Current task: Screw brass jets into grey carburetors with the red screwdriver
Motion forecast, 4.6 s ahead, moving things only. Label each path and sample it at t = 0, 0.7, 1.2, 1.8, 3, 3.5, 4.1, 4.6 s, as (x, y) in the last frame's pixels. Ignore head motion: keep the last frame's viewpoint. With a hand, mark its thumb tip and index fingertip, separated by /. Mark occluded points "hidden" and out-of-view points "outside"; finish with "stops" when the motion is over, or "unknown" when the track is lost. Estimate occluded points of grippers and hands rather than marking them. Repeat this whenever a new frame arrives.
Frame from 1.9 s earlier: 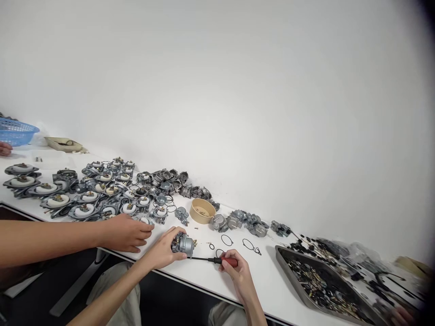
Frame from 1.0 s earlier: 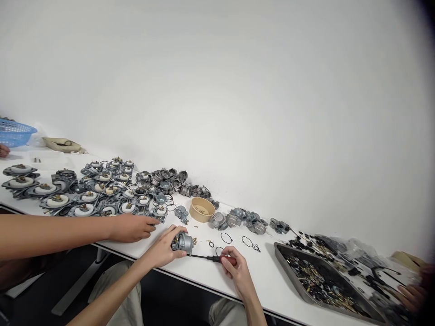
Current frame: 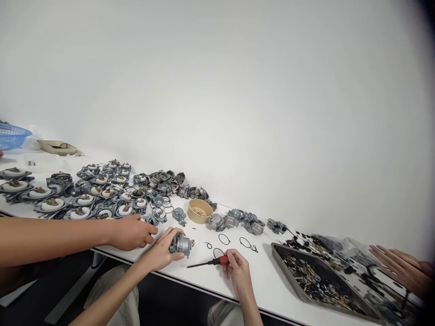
grey carburetor: (181, 244) (181, 244) (182, 245) (182, 244) (182, 245) (181, 245) (182, 245) (181, 253)
left hand: (182, 254)/(185, 235) (185, 253)/(185, 236) (185, 253)/(185, 236) (184, 253)/(184, 234) (185, 253)/(184, 235) (185, 252)/(185, 236) (185, 253)/(185, 234) (181, 263)/(186, 245)
right hand: (227, 250)/(224, 257) (226, 250)/(223, 255) (224, 254)/(222, 252) (221, 254)/(220, 257) (219, 255)/(218, 258) (219, 253)/(217, 259) (217, 256)/(216, 258) (226, 254)/(222, 254)

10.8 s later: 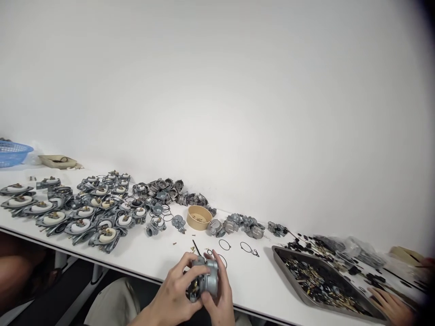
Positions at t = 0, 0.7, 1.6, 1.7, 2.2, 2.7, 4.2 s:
red-handled screwdriver: (200, 254) (192, 267) stops
grey carburetor: (204, 280) (249, 233) (256, 242) stops
grey carburetor body with white float: (155, 225) (155, 225) (175, 252) (176, 252) (175, 251) (176, 251) (178, 253)
grey carburetor bowl cover: (179, 223) (179, 223) (179, 223) (179, 223) (176, 219) (179, 218) (178, 246)
left hand: (199, 291)/(209, 271) (159, 232)/(161, 219) (173, 262)/(180, 245) (174, 262)/(181, 245) (174, 262)/(183, 245) (174, 263)/(180, 242) (174, 262)/(180, 234)
right hand: (208, 284)/(214, 254) (246, 230)/(254, 224) (223, 210)/(223, 205) (201, 209)/(198, 205) (175, 225)/(175, 216) (182, 227)/(174, 211) (193, 256)/(171, 250)

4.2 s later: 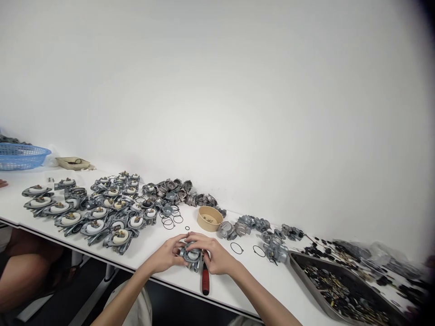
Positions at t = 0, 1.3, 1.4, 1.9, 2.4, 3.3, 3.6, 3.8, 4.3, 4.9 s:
red-handled screwdriver: (205, 273) (218, 261) (225, 255) (223, 255) (217, 240) stops
right hand: (207, 260)/(185, 253) (218, 265)/(212, 259) (223, 260)/(218, 255) (221, 258)/(218, 253) (207, 256)/(203, 259) (205, 250)/(198, 253) (200, 247)/(196, 245) (201, 248)/(197, 247) (199, 252)/(196, 250) (216, 235)/(207, 230)

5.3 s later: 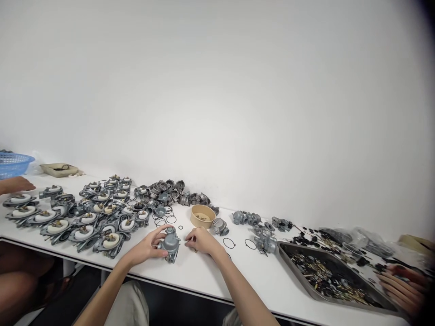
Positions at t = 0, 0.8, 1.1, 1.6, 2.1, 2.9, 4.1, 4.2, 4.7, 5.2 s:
red-handled screwdriver: (200, 234) (200, 234) (200, 234) (200, 234) (200, 234) (200, 234) (221, 248) stops
grey carburetor body with white float: (169, 246) (183, 243) (181, 244) (182, 243) (182, 244) (183, 242) (173, 247) stops
grey carburetor bowl cover: (171, 241) (186, 239) (185, 238) (186, 238) (186, 239) (186, 238) (177, 251) stops
left hand: (168, 253)/(172, 227) (190, 250)/(179, 229) (188, 249)/(180, 229) (187, 248)/(179, 229) (186, 249)/(179, 229) (185, 251)/(181, 228) (175, 260)/(179, 234) stops
right hand: (190, 243)/(186, 243) (191, 241)/(190, 244) (186, 243)/(184, 246) (186, 245)/(183, 248) (188, 244)/(185, 248) (187, 246)/(193, 254) (229, 255)/(226, 251) stops

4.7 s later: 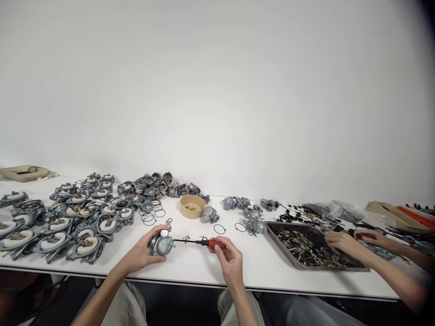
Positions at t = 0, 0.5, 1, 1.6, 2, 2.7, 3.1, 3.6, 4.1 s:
grey carburetor body with white float: (161, 243) (161, 243) (161, 243) (169, 247) stops
grey carburetor bowl cover: (164, 245) (164, 245) (166, 245) (173, 249) stops
left hand: (164, 256)/(167, 229) (164, 256)/(168, 229) (164, 258)/(169, 227) (172, 260)/(176, 229) (175, 261)/(179, 229) stops
right hand: (216, 245)/(213, 240) (216, 245)/(213, 241) (217, 241)/(213, 238) (219, 228)/(216, 232) (217, 234)/(215, 232) stops

